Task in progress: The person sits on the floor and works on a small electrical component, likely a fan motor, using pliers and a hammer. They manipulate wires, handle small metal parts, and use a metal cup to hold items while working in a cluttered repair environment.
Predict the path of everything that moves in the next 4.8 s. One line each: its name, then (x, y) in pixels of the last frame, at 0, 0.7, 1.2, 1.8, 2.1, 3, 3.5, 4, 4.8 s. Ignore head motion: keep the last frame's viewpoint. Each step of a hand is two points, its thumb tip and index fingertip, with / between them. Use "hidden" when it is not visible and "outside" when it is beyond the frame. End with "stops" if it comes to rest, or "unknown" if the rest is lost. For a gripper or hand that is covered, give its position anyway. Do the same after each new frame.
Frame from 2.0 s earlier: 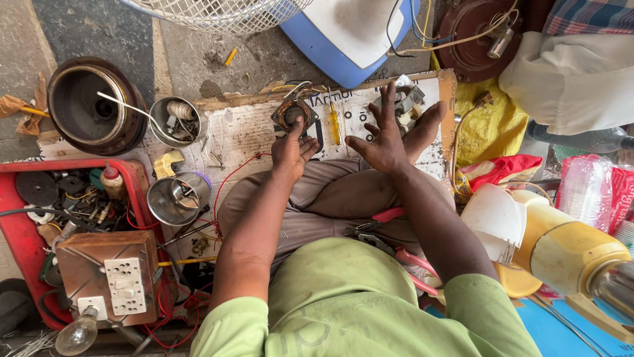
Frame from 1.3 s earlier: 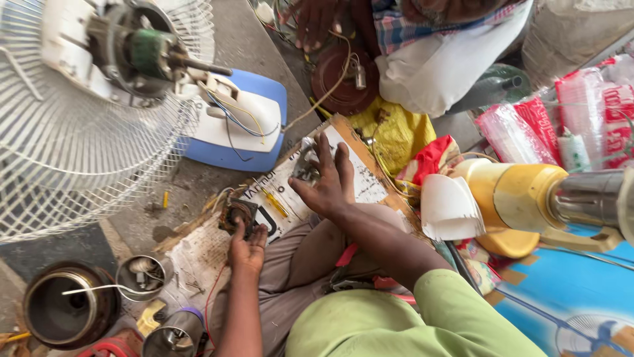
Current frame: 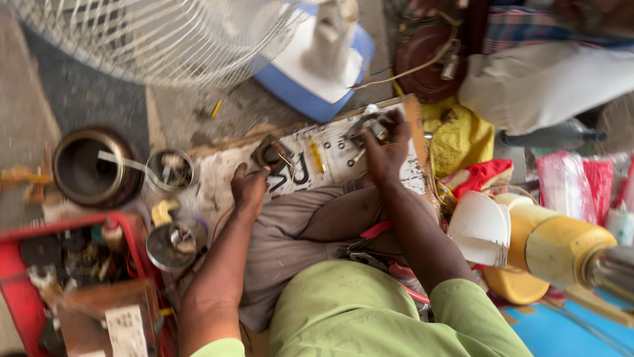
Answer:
steel mixer jar with purple base and yellow handle: (175, 244) (175, 244) (175, 244) (175, 244) (175, 244) (175, 244) (170, 247) (167, 254) (252, 206)
motor stator with copper windings: (271, 156) (271, 156) (271, 156) (271, 156) (271, 156) (267, 157) (277, 158) (299, 159) (299, 159)
small metal mixer blade assembly: (182, 238) (182, 238) (182, 238) (182, 238) (182, 238) (182, 238) (180, 242) (178, 252) hidden
left hand: (268, 165)/(251, 159) (254, 193)/(230, 179) outside (212, 340)/(208, 342) (230, 321)/(229, 323) (185, 258)/(207, 251) (167, 249)/(193, 221) (157, 258)/(186, 225) (274, 223)/(218, 194)
right hand: (362, 129)/(393, 105) (397, 106)/(410, 90) (409, 90)/(418, 78) (407, 88)/(411, 87) (402, 103)/(411, 101) (290, 148)/(299, 147) (296, 158)/(310, 142) (332, 145)/(345, 123) (292, 169)/(265, 171)

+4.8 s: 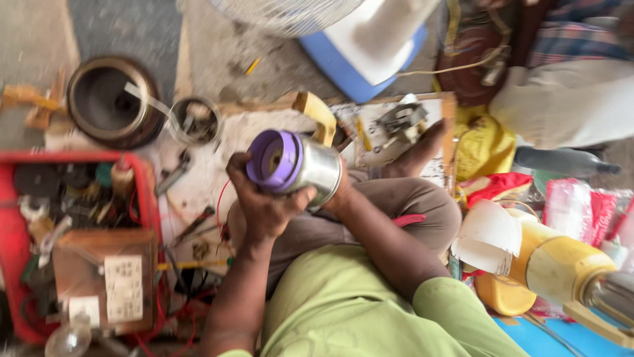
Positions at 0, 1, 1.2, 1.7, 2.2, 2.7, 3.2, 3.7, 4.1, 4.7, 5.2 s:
steel mixer jar with purple base and yellow handle: (297, 167) (268, 184) (274, 179) (253, 175) (253, 180) (256, 179) (262, 170) (268, 164) (271, 163) (277, 166) (279, 166)
small metal mixer blade assembly: hidden hidden hidden hidden (371, 142) (375, 133) (379, 132) (383, 128) (381, 126) (391, 117) (407, 105)
left hand: (309, 191)/(253, 151) (216, 170)/(248, 159) (223, 166)/(250, 155) (214, 159)/(238, 146) (219, 157)/(243, 146) (221, 157)/(244, 148) (222, 153)/(246, 145) (221, 152)/(248, 142) (220, 151)/(249, 142) (227, 155)/(256, 143) (235, 154)/(266, 143)
right hand: (323, 143)/(295, 140) (362, 145)/(364, 147) (360, 143)/(360, 143) (357, 151)/(353, 143) (361, 131)/(351, 125) (361, 131)/(362, 111) (364, 125)/(365, 116) (369, 117)/(367, 113) (371, 117)/(368, 109) (384, 113)/(380, 107) (414, 106)/(412, 102)

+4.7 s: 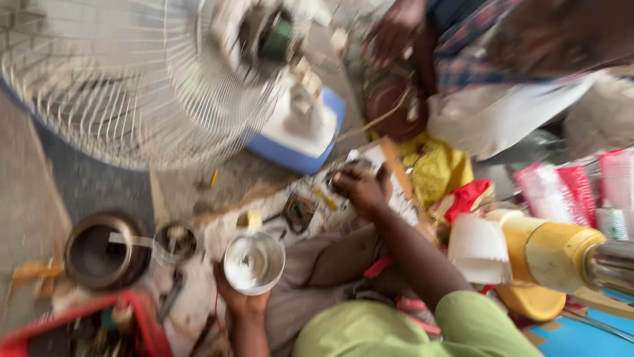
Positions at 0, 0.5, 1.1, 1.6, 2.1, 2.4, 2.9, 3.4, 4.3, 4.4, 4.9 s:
steel mixer jar with purple base and yellow handle: (253, 262) (266, 258) (261, 257) (255, 258) (253, 260) (253, 261) (255, 260) (255, 259) (259, 254) (258, 255) (252, 261)
small metal mixer blade assembly: (339, 180) (354, 163) (360, 163) (389, 144) (392, 144) (395, 144) (394, 144) (393, 147) (376, 154) (377, 155) (368, 163)
right hand: (338, 175)/(334, 170) (358, 162)/(356, 159) (365, 159)/(363, 163) (394, 149)/(394, 144) (400, 147)/(393, 141) (407, 144)/(391, 139) (403, 150)/(390, 141) (402, 151)/(390, 150) (383, 164)/(382, 144) (380, 165)/(382, 147) (379, 168)/(370, 154)

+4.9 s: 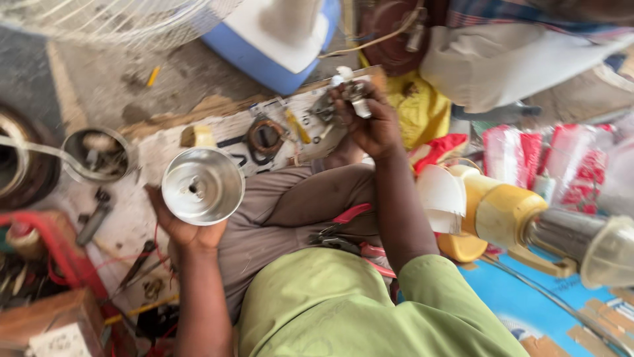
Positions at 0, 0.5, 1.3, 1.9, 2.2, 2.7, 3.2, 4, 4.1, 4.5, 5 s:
steel mixer jar with purple base and yellow handle: (202, 185) (200, 184) (195, 181) (194, 182) (192, 181) (188, 180) (190, 179) (189, 179) (191, 180) (203, 199) (200, 195)
small metal mixer blade assembly: (355, 93) (336, 100) (338, 106) (341, 106) (328, 98) (303, 100) (298, 105) (298, 108) (298, 108) (314, 99) (312, 103)
right hand: (366, 101)/(358, 82) (338, 101)/(340, 95) (333, 100)/(343, 98) (338, 98)/(348, 100) (334, 94)/(334, 89) (317, 103)/(307, 92) (299, 112)/(295, 100) (299, 108)/(298, 97) (299, 111)/(305, 90) (305, 109)/(304, 93) (304, 105)/(312, 101)

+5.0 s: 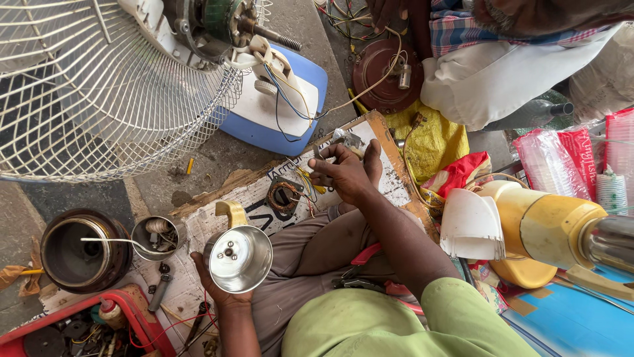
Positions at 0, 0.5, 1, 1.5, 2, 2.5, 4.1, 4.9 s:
steel mixer jar with purple base and yellow handle: (239, 258) (236, 258) (238, 249) (244, 250) (254, 237) (253, 234) (380, 99) (390, 140)
small metal mixer blade assembly: (322, 159) (321, 153) (332, 148) (331, 150) (340, 137) (339, 138) hidden hidden
left hand: (189, 255)/(220, 234) (190, 256)/(218, 234) (193, 256)/(216, 235) (196, 256)/(223, 230) (208, 247)/(233, 225) (204, 249)/(230, 222) outside outside
right hand: (314, 162)/(322, 156) (328, 158)/(323, 147) (334, 149)/(330, 151) (336, 153)/(335, 142) (348, 138)/(343, 136) (347, 140)/(347, 139) (400, 115)/(378, 120) (409, 165)/(395, 167)

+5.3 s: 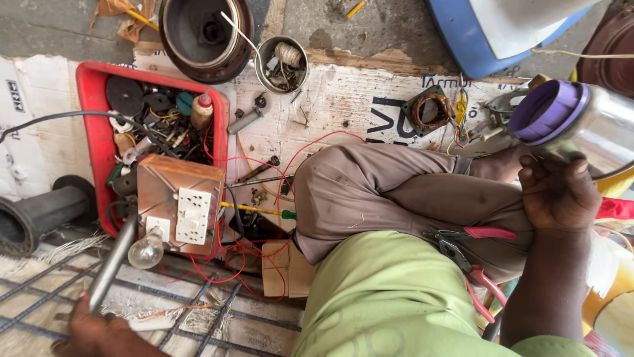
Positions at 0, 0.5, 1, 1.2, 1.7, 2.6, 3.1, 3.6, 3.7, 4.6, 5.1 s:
steel mixer jar with purple base and yellow handle: (577, 125) (566, 121) (580, 116) (573, 118) (573, 124) (559, 125) (566, 122) (519, 67) (480, 28) outside hidden
metal-handled hammer: (112, 264) (91, 327) hidden hidden hidden hidden hidden hidden hidden hidden hidden
flanged metal pipe with hexagonal hole: hidden hidden (94, 355) (177, 219) (335, 66) (368, 6) (371, 15) (371, 15) (371, 15) (371, 15) hidden
table fan with blue and white base: (505, 32) (505, 32) (505, 32) (505, 32) (505, 32) (505, 32) outside outside stops
left hand: (82, 295)/(68, 320) outside (33, 321)/(28, 336) (160, 184)/(159, 196) (329, 34)/(337, 35) outside outside outside outside (360, 145)/(358, 133) (364, 155)/(365, 145)
right hand: (582, 167)/(567, 163) (579, 165)/(555, 155) (579, 154)/(551, 145) (572, 156)/(550, 149) (568, 161)/(552, 150) (561, 163)/(548, 148) (560, 161)/(551, 145) (503, 124)/(506, 104) (462, 102)/(476, 85) (412, 25)/outside (589, 91)/(595, 85)

